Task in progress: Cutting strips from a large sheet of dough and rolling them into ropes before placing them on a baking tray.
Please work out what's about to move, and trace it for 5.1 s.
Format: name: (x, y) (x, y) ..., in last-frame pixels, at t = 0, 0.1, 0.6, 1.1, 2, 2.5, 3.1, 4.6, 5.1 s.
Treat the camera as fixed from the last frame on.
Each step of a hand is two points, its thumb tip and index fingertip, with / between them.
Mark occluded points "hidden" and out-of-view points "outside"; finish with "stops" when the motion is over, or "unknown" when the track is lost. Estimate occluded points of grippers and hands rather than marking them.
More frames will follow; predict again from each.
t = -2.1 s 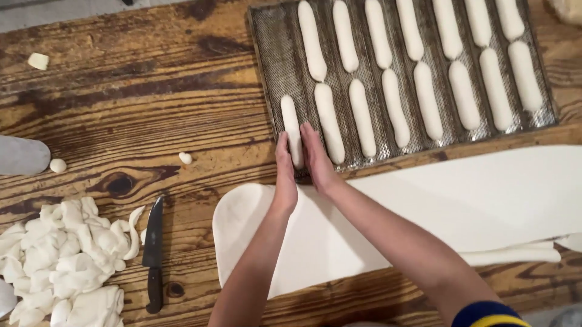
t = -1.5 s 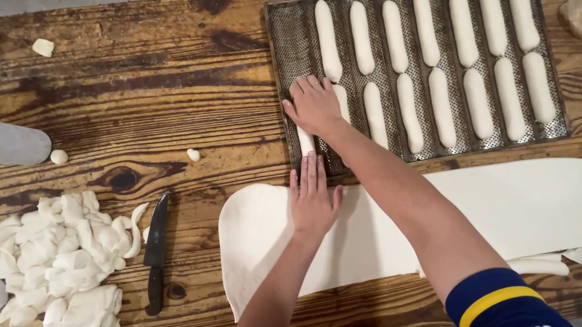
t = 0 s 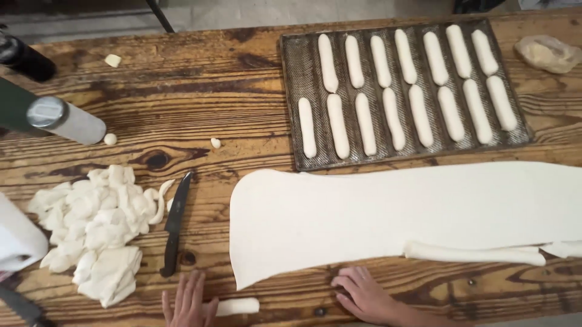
short white dough rope: (226, 308) (221, 307) outside outside (314, 208) (310, 112) (300, 60) (296, 87) (296, 87)
left hand: (218, 297)/(203, 273) (232, 321)/(216, 296) outside outside (322, 224)/(316, 211) (303, 120)/(310, 121) (286, 66)/(289, 60) (283, 325)/(271, 307) unknown
right hand: (338, 295)/(334, 285) (352, 305)/(347, 293) outside (378, 297)/(360, 297) (321, 178)/(309, 175) (315, 68)/(300, 77) (324, 48)/(311, 51) unknown

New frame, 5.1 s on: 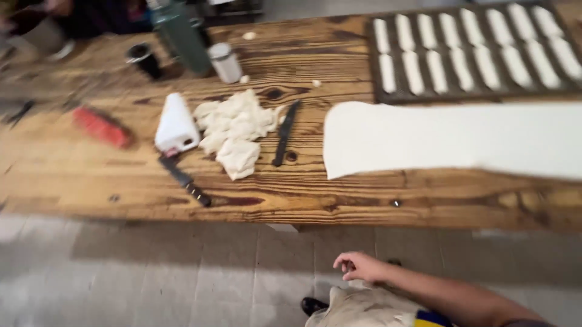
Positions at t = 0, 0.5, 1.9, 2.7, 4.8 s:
right hand: (344, 278)/(336, 267) (399, 252)/(398, 251) (401, 8)/(386, 18) (422, 7)/(404, 22) (429, 4)/(416, 9)

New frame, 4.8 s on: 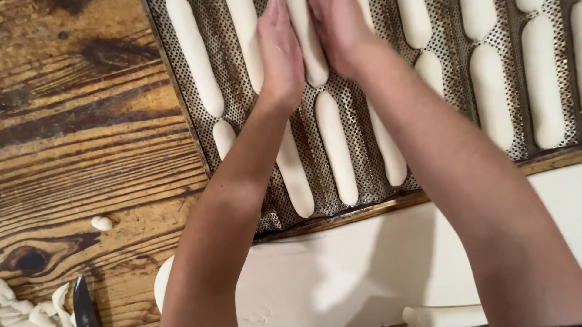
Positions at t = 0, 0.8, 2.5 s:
left hand: (266, 7)/outside (297, 30)/(299, 0) (373, 231)/(377, 170)

